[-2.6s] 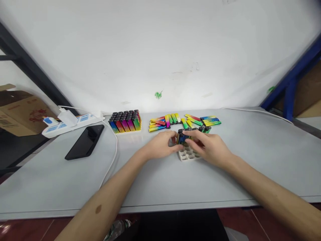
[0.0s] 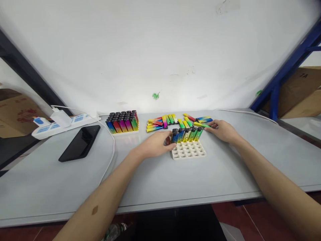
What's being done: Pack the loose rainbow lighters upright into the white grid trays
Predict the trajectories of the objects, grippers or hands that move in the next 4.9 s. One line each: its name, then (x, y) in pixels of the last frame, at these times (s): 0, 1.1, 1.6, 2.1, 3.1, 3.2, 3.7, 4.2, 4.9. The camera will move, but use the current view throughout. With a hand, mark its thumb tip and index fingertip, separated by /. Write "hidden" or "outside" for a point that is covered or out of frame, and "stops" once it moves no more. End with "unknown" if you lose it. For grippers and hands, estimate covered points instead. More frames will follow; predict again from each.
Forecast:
green-yellow gradient lighter: (202, 125) (215, 123) (218, 123) (218, 123) (219, 123) (222, 122) (186, 138) (182, 137) (180, 138)
left hand: (176, 144)/(169, 144) (176, 144)/(170, 144) (176, 144)/(170, 144) (177, 144)/(170, 144) (177, 145)/(170, 144) (177, 146)/(170, 144) (178, 145)/(175, 142) (180, 146)/(177, 141) (181, 145)/(170, 143)
right hand: (205, 128)/(208, 127) (214, 111)/(211, 118) (216, 115)/(218, 124) (217, 113)/(216, 124) (217, 110)/(219, 120) (221, 108)/(219, 118) (187, 140)/(191, 133) (184, 140)/(184, 134) (209, 125)/(208, 118)

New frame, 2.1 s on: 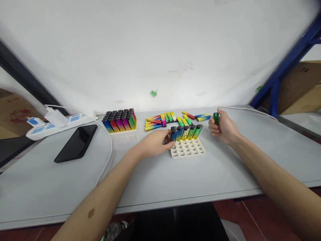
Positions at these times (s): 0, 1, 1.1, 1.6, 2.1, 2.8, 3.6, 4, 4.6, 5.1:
green-yellow gradient lighter: (217, 120) (218, 120) (221, 120) (184, 136) (180, 136) stops
blue-yellow gradient lighter: (204, 118) (204, 118) (204, 118) (204, 118) (204, 118) (203, 118) (201, 122) (207, 117) (213, 119) (208, 123)
left hand: (175, 143)/(168, 143) (176, 144)/(168, 143) (176, 144)/(168, 143) (177, 144)/(173, 141) (178, 144)/(176, 139) (179, 143)/(168, 142) (178, 144)/(171, 142) (179, 144)/(170, 142) (179, 144)/(172, 142) (178, 144)/(174, 141)
right hand: (215, 110)/(215, 122) (215, 107)/(217, 118) (220, 105)/(218, 116) (185, 138)/(189, 132) (182, 138)/(182, 133) (208, 122)/(207, 115) (206, 125)/(206, 124) (210, 111)/(209, 113) (214, 106)/(206, 116) (209, 110)/(203, 121)

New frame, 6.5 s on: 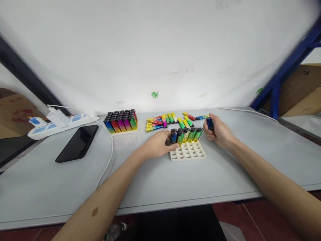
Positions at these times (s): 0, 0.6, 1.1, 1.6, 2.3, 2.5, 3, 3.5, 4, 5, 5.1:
blue-yellow gradient lighter: (210, 125) (212, 125) (213, 122) (199, 131) (190, 139) (189, 138) (185, 139) stops
blue-yellow gradient lighter: (202, 117) (202, 117) (202, 117) (202, 117) (202, 117) (202, 117) (202, 117) (202, 120) (205, 125) (209, 125) (211, 124)
left hand: (180, 145)/(174, 142) (180, 145)/(175, 142) (183, 147)/(174, 141) (182, 146)/(175, 139) (186, 148)/(182, 133) (187, 148)/(183, 132) (185, 147)/(181, 136) (183, 149)/(180, 138) (183, 151)/(180, 135) (183, 148)/(179, 140) (183, 148)/(179, 140)
right hand: (209, 114)/(208, 127) (209, 117)/(210, 128) (213, 113)/(213, 121) (202, 130)/(204, 128) (188, 143)/(190, 139) (187, 142)/(190, 137) (208, 118)/(208, 120) (205, 125)/(203, 118) (203, 126)/(205, 124) (207, 118)/(210, 132) (208, 117)/(211, 132)

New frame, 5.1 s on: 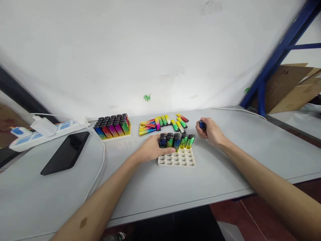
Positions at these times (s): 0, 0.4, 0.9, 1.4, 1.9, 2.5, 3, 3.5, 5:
blue-yellow gradient lighter: (203, 125) (200, 127) (201, 127) (202, 120) (198, 125) (184, 139) stops
red-yellow gradient lighter: (183, 118) (183, 118) (183, 118) (183, 118) (183, 118) (183, 118) (183, 118) (183, 118) (203, 122)
right hand: (200, 118)/(203, 132) (198, 116)/(201, 134) (198, 119)/(201, 134) (201, 115)/(197, 121) (199, 121)/(202, 113) (185, 139)/(184, 133) (193, 126)/(193, 130) (192, 128)/(188, 118) (200, 114)/(199, 117)

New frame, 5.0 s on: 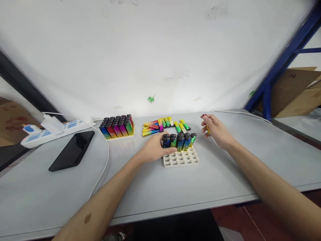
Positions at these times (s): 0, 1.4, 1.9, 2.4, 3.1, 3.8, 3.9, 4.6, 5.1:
red-yellow gradient lighter: (206, 125) (209, 125) (208, 125) (205, 127) (203, 134) (195, 142) stops
right hand: (204, 116)/(202, 119) (207, 118)/(210, 129) (207, 119)/(209, 131) (203, 118)/(205, 133) (204, 125)/(203, 129) (197, 140)/(200, 136) (197, 141)/(200, 136) (195, 140)/(201, 136) (200, 139)/(201, 139)

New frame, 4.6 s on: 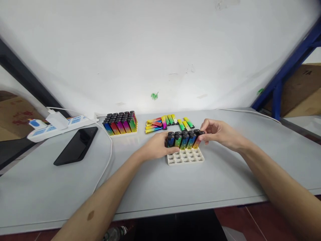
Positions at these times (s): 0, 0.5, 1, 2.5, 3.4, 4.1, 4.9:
green-yellow gradient lighter: (189, 123) (189, 123) (189, 123) (207, 123) (210, 124) stops
right hand: (199, 138)/(206, 134) (204, 137)/(205, 138) (199, 132)/(194, 128) (201, 119)/(204, 122) (210, 114)/(213, 131) (208, 120)/(213, 132) (210, 117)/(214, 131)

